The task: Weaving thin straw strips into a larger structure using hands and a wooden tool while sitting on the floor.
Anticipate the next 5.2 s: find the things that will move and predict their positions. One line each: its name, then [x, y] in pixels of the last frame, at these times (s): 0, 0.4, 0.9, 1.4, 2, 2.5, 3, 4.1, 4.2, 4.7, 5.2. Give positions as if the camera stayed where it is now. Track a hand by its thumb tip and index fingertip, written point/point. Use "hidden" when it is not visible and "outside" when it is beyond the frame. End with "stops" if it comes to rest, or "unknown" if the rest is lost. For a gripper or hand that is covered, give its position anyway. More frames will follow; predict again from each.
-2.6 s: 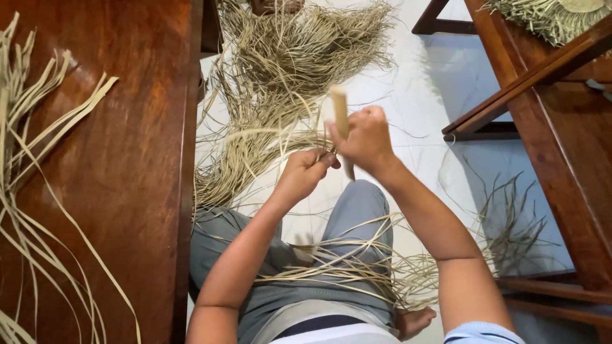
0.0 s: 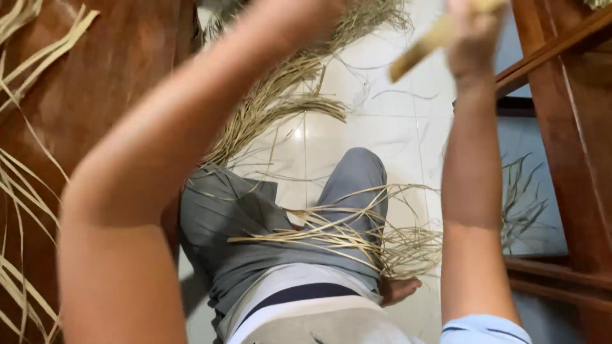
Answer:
flat wooden stick tool: [446, 33] [379, 31] [457, 109] [528, 95] [383, 41] [495, 122] [418, 98] [406, 155] [385, 152] [373, 153] [374, 154]
small bunch of straw strips: hidden hidden [327, 51] hidden hidden [391, 68] hidden hidden hidden hidden hidden
right hand: outside outside/[375, 19] [462, 98]/[458, 109] [524, 85]/[528, 86] [389, 8]/[381, 29] [497, 113]/[494, 121] [414, 81]/[405, 77] [397, 146]/[400, 150] [377, 145]/[378, 148] [362, 145]/[365, 142] [362, 145]/[365, 143]

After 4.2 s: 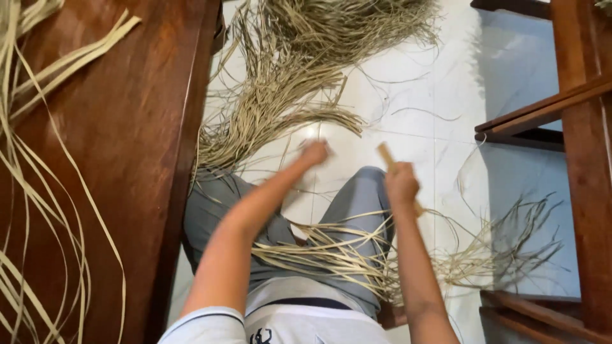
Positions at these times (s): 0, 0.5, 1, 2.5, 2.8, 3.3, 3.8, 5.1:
flat wooden stick tool: [401, 179] [388, 177] [389, 179] [387, 183] [386, 187] [383, 235] [381, 249] [386, 249]
left hand: [326, 154]/[322, 152] [359, 240]/[362, 213] [357, 261]/[359, 258] [364, 231]/[356, 203] [358, 271]/[362, 235] [354, 248]/[335, 223] [339, 239]/[330, 235] [352, 236]/[334, 227]
right hand: [393, 170]/[394, 174] [378, 168]/[381, 165] [378, 169]/[381, 167] [377, 172]/[380, 170] [375, 181]/[378, 175] [369, 229]/[370, 215] [368, 242]/[370, 228] [378, 240]/[386, 236]

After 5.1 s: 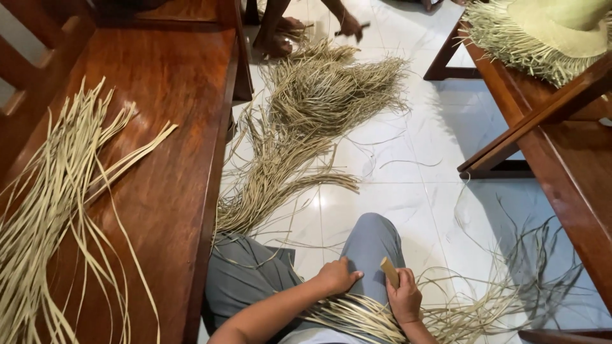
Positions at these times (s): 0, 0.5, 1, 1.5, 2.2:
flat wooden stick tool: [399, 286] [404, 272] [386, 257] [387, 258] [397, 275]
left hand: [360, 274]/[343, 269] [337, 250]/[329, 251] [320, 192]/[320, 183] [334, 204]/[329, 191] [355, 263]/[361, 248]
right hand: [389, 278]/[396, 273] [392, 268]/[388, 256] [374, 256]/[377, 247] [376, 254]/[381, 244] [387, 278]/[381, 260]

